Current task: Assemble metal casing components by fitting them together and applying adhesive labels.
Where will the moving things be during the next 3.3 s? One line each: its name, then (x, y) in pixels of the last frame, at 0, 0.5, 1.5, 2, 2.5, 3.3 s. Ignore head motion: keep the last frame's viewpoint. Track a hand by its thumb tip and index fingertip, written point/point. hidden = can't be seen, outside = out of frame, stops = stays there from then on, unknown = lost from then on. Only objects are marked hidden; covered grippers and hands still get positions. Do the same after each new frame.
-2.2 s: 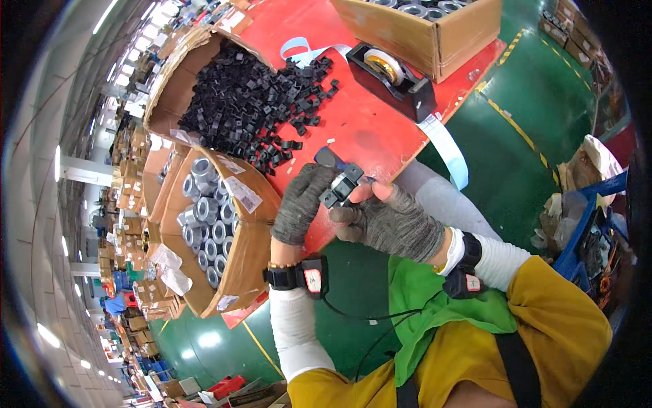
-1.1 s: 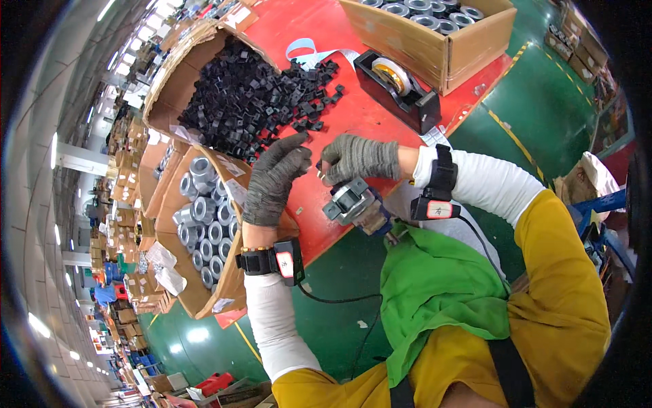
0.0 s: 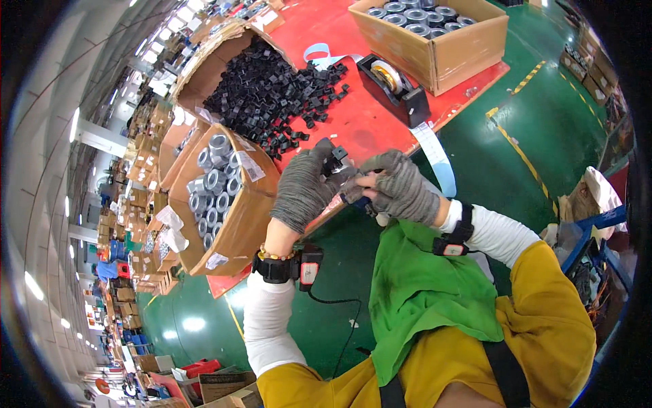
silver metal ring with black clip: (340, 173) (355, 165) (393, 144) (468, 81) (459, 48) (444, 11)
left hand: (341, 177)/(331, 153) (347, 161)/(339, 147) (387, 146)/(354, 103) (222, 191)/(207, 188) (230, 205)/(230, 208) (218, 235)/(213, 240)
right hand: (370, 194)/(364, 183) (380, 230)/(370, 211) (399, 170)/(393, 125) (475, 81)/(463, 86) unknown

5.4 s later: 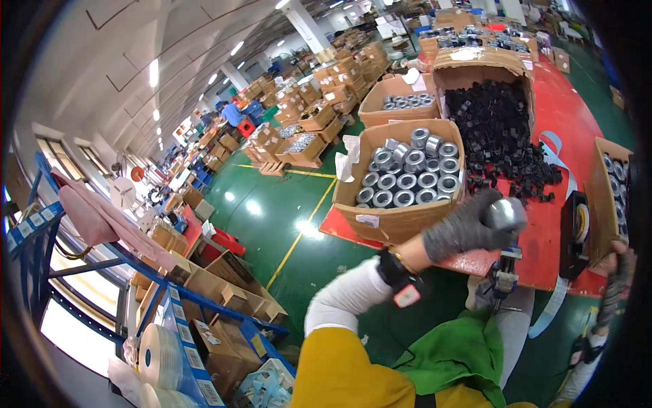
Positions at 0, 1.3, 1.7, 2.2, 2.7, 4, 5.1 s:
silver metal ring: (505, 215) (503, 257) (502, 255) (508, 258) stops
left hand: (511, 238)/(510, 209) (497, 266)/(501, 243) (495, 267)/(499, 242) (494, 266)/(500, 231) (476, 341)/(480, 338) (550, 320)/(551, 313) (487, 202)/(486, 200)
right hand: (609, 251)/(624, 235) (504, 320)/(525, 298) (496, 319)/(513, 298) (473, 323)/(486, 308) (542, 324)/(559, 315) (550, 319)/(557, 317) (553, 333)/(558, 332)

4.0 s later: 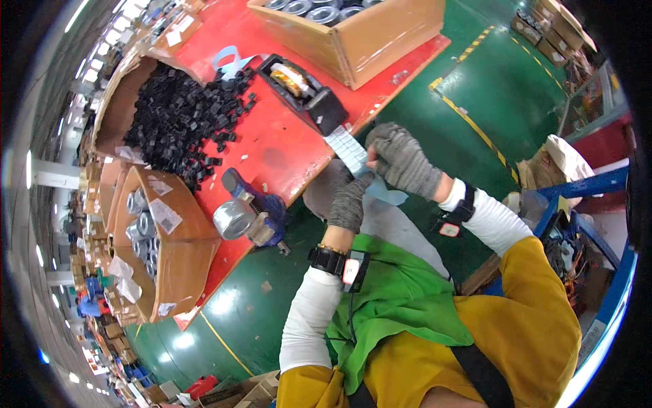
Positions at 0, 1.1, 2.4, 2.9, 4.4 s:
black plastic clip: hidden hidden (251, 269) (256, 263) (223, 217)
small white label: hidden hidden (241, 277) (251, 265) hidden
left hand: (371, 168)/(367, 161) (224, 169)/(223, 168) (246, 269)/(238, 255) (256, 272)/(250, 256) (321, 156)/(352, 152)
right hand: (374, 166)/(376, 157) (398, 163)/(401, 157) (252, 278)/(257, 269) (267, 279)/(257, 252) (312, 86)/(320, 75)

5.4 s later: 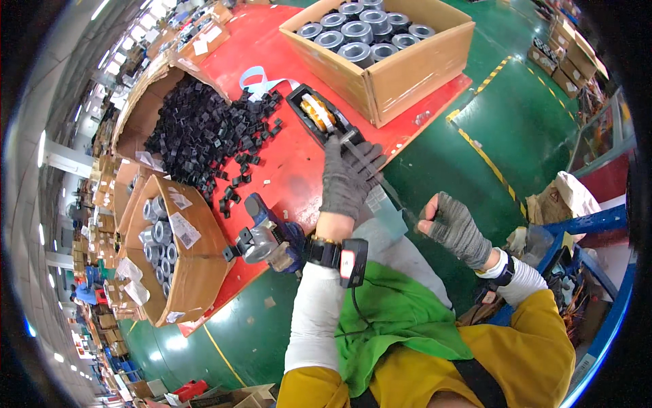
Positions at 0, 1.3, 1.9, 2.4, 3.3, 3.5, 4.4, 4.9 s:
black plastic clip: (240, 244) (243, 239) (244, 239) (244, 239) (244, 239) (244, 239) (244, 239) (252, 234)
piece of clear tape: (392, 194) (285, 283) (292, 270) (298, 270) (273, 257) (263, 244) (241, 213) hidden
left hand: (336, 136)/(372, 145) (204, 242)/(246, 215) (234, 226)/(241, 211) (303, 287)/(308, 280) (294, 270)/(302, 273) (264, 259)/(273, 257) (224, 209)/(231, 202) (266, 217)/(262, 205)
right hand: (423, 226)/(431, 218) (319, 325)/(317, 308) (319, 317)/(320, 303) (322, 316)/(321, 302) (270, 285)/(268, 273) (280, 254)/(263, 256) (261, 194)/(269, 198) (268, 230)/(263, 224)

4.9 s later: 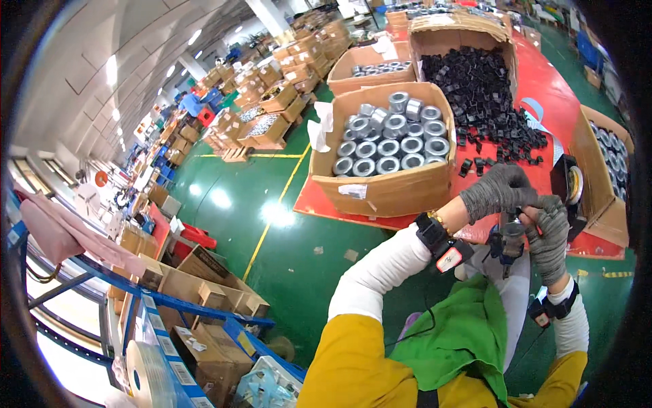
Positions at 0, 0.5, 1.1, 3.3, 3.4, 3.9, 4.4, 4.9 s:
silver metal ring: hidden hidden hidden hidden hidden hidden (388, 103) (527, 216)
thin metal vise handle: (506, 272) (499, 273) (491, 274) (518, 271) stops
left hand: (530, 209)/(522, 199) (519, 218)/(514, 204) (513, 219)/(512, 204) (385, 143)/(380, 141) (371, 128)/(367, 127) (385, 123)/(375, 119) (385, 100)/(380, 93) (510, 209)/(509, 198)
right hand: (527, 218)/(531, 212) (522, 232)/(526, 231) (491, 278)/(492, 265) unknown

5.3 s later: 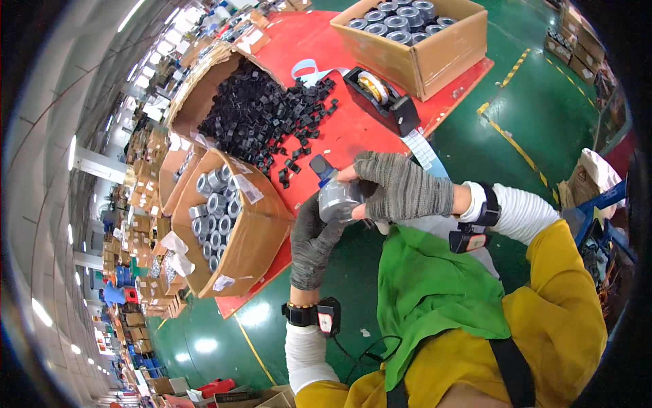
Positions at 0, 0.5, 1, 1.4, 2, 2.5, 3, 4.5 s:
silver metal ring: (339, 201) (318, 190) (331, 187) stops
light blue label strip: (425, 153) (425, 153) (425, 153) (425, 153) (423, 158) (420, 150) (416, 148) (409, 138)
left hand: (340, 220)/(322, 193) (321, 203)/(305, 188) (334, 200)/(318, 186) (348, 200)/(321, 179) (433, 198)/(422, 183) (435, 172)/(428, 170) (428, 181)/(423, 178) (278, 197)/(274, 186)
right hand: (357, 210)/(341, 176) (379, 221)/(364, 187) (391, 235)/(384, 213) (385, 242)/(379, 225) (438, 177)/(440, 164) (434, 168)/(435, 154) (431, 171)/(434, 164) (416, 179)/(418, 172)

